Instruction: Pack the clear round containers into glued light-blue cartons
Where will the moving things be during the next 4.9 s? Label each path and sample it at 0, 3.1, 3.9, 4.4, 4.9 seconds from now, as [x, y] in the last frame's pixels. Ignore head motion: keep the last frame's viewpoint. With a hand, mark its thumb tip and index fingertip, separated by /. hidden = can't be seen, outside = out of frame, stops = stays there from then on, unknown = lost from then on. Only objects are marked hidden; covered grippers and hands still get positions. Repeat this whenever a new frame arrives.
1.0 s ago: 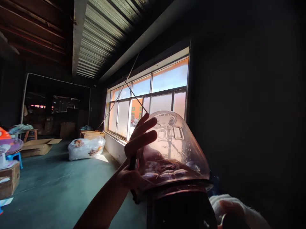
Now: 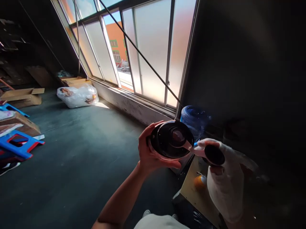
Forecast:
pink water bottle with black lid: [171, 142] hidden hidden hidden [184, 155]

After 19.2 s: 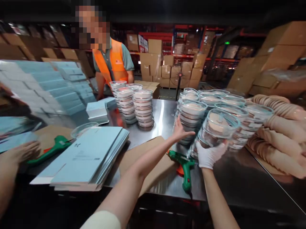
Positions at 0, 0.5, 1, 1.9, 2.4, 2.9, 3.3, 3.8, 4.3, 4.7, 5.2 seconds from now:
stack of clear round containers: [191, 121] [179, 116] [163, 114] [126, 107] [121, 103] [123, 103] [126, 104] stops
stack of clear round containers: [213, 134] [195, 127] [179, 120] [154, 104] [144, 97] [141, 96] [150, 89] stops
stack of clear round containers: hidden hidden [178, 101] [178, 101] [178, 101] [178, 101] [175, 106] [175, 107] [149, 109] [143, 108] [139, 112]
left hand: [194, 134]/[179, 115] [183, 126]/[170, 115] [169, 121]/[157, 110] [140, 117]/[124, 116] [133, 115]/[116, 114] [133, 116]/[119, 115] [147, 115]/[135, 111] [181, 125]/[169, 114] [155, 118]/[139, 114] [150, 117]/[131, 115] [144, 121]/[124, 118]

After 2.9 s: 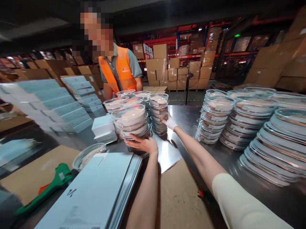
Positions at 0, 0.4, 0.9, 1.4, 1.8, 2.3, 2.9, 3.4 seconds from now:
stack of clear round containers: [132, 129] [138, 135] stops
stack of clear round containers: [159, 113] [194, 112] stops
stack of clear round containers: [213, 119] [215, 125] [213, 124] [170, 129] [160, 129] [155, 135] [152, 133] [147, 130]
stack of clear round containers: [241, 124] [241, 124] [241, 124] [241, 124] [242, 127] [242, 130] [203, 130] [174, 125]
left hand: [145, 135]/[129, 135] [163, 132]/[148, 128] [213, 145]/[193, 128] [175, 135]/[153, 132] [168, 134]/[144, 135] [161, 142]/[135, 140] [161, 140]/[139, 141] [157, 140]/[138, 141]
right hand: [162, 120]/[164, 113] [199, 105]/[209, 97] [204, 110]/[207, 106] unknown

